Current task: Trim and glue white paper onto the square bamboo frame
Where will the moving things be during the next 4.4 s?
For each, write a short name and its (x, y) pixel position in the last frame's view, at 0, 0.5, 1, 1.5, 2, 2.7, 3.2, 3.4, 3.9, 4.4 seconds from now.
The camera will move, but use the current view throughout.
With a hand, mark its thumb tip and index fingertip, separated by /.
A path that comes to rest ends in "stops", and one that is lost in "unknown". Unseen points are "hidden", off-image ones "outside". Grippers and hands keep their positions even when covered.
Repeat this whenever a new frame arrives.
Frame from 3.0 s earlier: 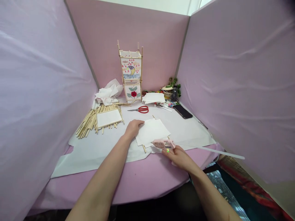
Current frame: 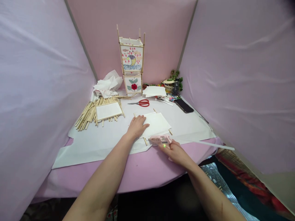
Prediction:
pink hot glue gun: hidden hidden (168, 139) (170, 138) (172, 138) (175, 136) (180, 135) stops

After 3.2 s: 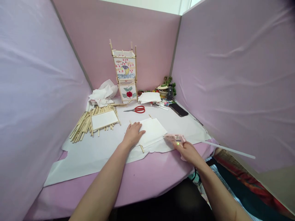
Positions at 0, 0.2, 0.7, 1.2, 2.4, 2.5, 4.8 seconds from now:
pink hot glue gun: (176, 139) (176, 139) (176, 139) (176, 140) (175, 141) (177, 140) (178, 126)
right hand: (173, 142)/(177, 149) (173, 141)/(178, 151) (173, 141)/(177, 150) (174, 143)/(177, 147) (173, 145)/(174, 148) (174, 144)/(175, 147) (177, 120)/(175, 126)

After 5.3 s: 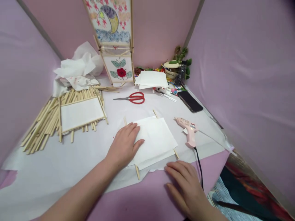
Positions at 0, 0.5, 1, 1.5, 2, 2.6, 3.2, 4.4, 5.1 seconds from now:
square bamboo frame with white paper: (151, 140) (152, 142) (152, 142) (151, 141) (152, 141) (151, 141) (149, 142) (150, 143) (148, 147)
left hand: (142, 140)/(141, 129) (143, 141)/(142, 130) (143, 141)/(142, 130) (143, 141)/(142, 130) (143, 141)/(141, 130) (143, 142)/(142, 131) (166, 182)/(169, 161) (158, 183)/(156, 159) (146, 180)/(143, 159)
right hand: (171, 184)/(166, 170) (157, 189)/(156, 166) (155, 185)/(153, 163) (147, 180)/(151, 159) (149, 183)/(151, 162) (137, 191)/(139, 164) (173, 168)/(167, 157) (169, 166)/(163, 154) (173, 164)/(168, 155)

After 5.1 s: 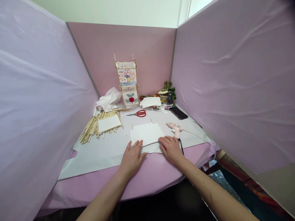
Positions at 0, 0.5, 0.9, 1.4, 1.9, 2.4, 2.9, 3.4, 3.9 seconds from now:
square bamboo frame with white paper: (146, 134) (148, 133) (148, 133) (149, 133) (149, 134) (148, 134) (143, 136) (137, 139) (149, 133)
left hand: (145, 151)/(144, 141) (151, 156)/(152, 144) (148, 154)/(147, 144) (147, 153)/(146, 142) (139, 148)/(137, 142) (139, 148)/(135, 141) (125, 143)/(124, 147) (128, 123)/(129, 125) (147, 117)/(152, 116)
right hand: (162, 144)/(159, 140) (154, 151)/(148, 142) (158, 147)/(156, 139) (160, 147)/(157, 136) (170, 138)/(169, 131) (170, 139)/(168, 134) (171, 139)/(168, 135) (175, 138)/(173, 136) (175, 131)/(180, 135)

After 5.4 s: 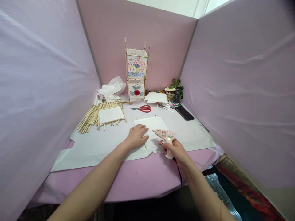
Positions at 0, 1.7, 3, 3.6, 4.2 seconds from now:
pink hot glue gun: (166, 136) (156, 141) (158, 143) (161, 142) (165, 140)
right hand: (163, 145)/(160, 141) (156, 147)/(153, 144) (158, 149)/(155, 147) (162, 147)/(159, 144) (166, 146)/(163, 141)

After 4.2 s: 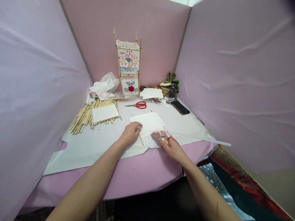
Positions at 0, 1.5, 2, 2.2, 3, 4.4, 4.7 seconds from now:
pink hot glue gun: (161, 136) (173, 131) (172, 130) (172, 130) (174, 131) (176, 128) (167, 130)
right hand: (162, 141)/(160, 136) (172, 136)/(171, 137) (171, 135)/(170, 133) (171, 134)/(171, 132) (174, 136)/(174, 135) (174, 133)/(171, 134) (167, 136)/(165, 135)

